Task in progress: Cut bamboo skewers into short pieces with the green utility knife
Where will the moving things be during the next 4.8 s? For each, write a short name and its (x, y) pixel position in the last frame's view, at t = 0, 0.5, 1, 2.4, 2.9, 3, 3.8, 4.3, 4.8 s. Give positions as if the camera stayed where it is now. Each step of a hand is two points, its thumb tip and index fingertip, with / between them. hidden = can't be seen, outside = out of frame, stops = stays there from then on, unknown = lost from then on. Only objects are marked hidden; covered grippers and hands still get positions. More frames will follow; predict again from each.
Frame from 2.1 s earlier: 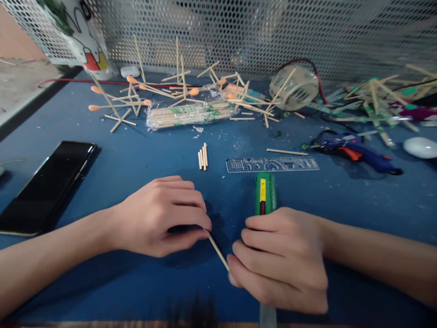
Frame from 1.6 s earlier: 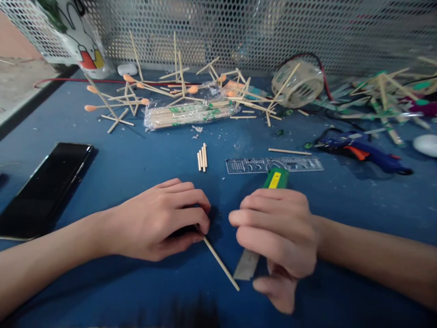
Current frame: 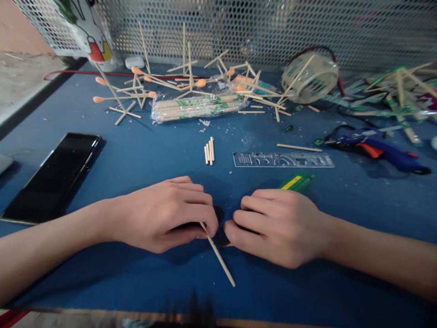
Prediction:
green utility knife: (266, 209) (267, 209) (265, 209) (266, 212) (272, 217) (270, 215) (267, 212) stops
left hand: (207, 231)/(208, 239) (209, 233)/(205, 238) (208, 229)/(203, 240) (205, 231)/(198, 239) stops
right hand: (232, 232)/(233, 229) (230, 231)/(233, 230) (229, 232)/(234, 229) (227, 234)/(236, 237) (228, 234)/(235, 240) (227, 237)/(236, 240) stops

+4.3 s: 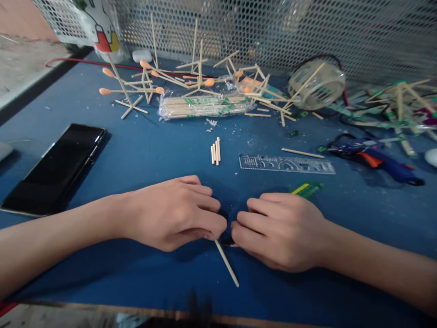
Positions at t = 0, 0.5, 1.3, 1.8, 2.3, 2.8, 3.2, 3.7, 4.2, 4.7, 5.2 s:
right hand: (233, 236)/(241, 236) (235, 236)/(243, 237) (230, 237)/(239, 240) (234, 237)/(243, 235) (234, 238)/(243, 237) (239, 235)/(243, 242) (239, 235)/(243, 243) (232, 234)/(240, 239) (234, 232)/(244, 234) (236, 239)/(241, 245) (235, 236)/(250, 236)

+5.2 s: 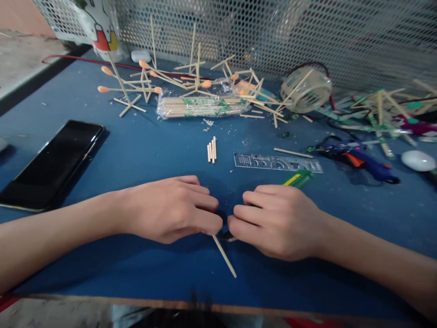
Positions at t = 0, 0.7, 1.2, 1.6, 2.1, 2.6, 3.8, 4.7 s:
green utility knife: (268, 204) (265, 205) (265, 206) (263, 203) (264, 203) (264, 202) (274, 200) (330, 153)
left hand: (208, 225)/(204, 234) (211, 225)/(204, 234) (212, 228)/(207, 236) (211, 227)/(207, 237) (211, 226)/(207, 237) (212, 227)/(208, 238) (211, 228)/(206, 238) (207, 234)/(208, 242)
right hand: (230, 228)/(244, 228) (228, 228)/(238, 229) (227, 227)/(234, 230) (229, 226)/(238, 228) (230, 225)/(239, 227) (230, 224)/(238, 227) (230, 228)/(234, 235) (320, 174)/(286, 169)

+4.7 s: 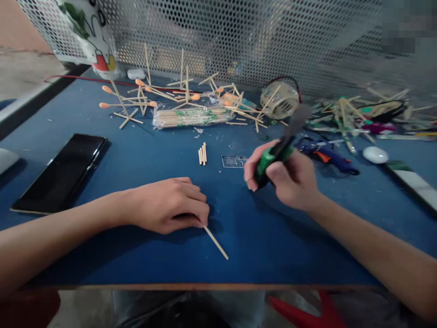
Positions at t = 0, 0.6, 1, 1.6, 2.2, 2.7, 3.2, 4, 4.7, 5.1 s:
green utility knife: (277, 153) (253, 180) (252, 201) (244, 206) (244, 207) (244, 208) (242, 208) (238, 210) (236, 211) (234, 214)
right hand: (272, 167)/(254, 166) (255, 182)/(253, 188) (257, 196)/(245, 191) (248, 207)/(241, 198) stops

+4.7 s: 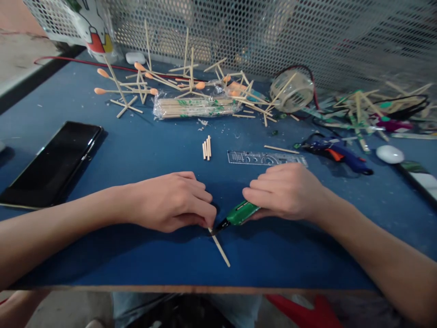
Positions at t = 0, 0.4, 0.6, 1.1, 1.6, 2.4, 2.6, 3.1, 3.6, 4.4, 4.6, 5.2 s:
green utility knife: (243, 211) (241, 214) (245, 211) (238, 217) (245, 213) (239, 215) (243, 213) (243, 213) (239, 218) (250, 207) stops

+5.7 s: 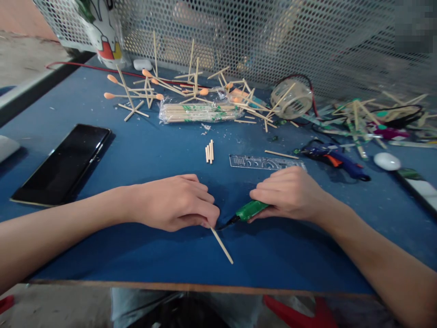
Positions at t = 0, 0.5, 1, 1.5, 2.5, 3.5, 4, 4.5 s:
green utility knife: (252, 210) (245, 208) (248, 208) (242, 212) (245, 213) (242, 216) (245, 214) (248, 212)
right hand: (248, 217)/(263, 202) (245, 218)/(260, 199) (244, 220)/(261, 200) (241, 219)/(257, 199) (243, 222)/(259, 201) stops

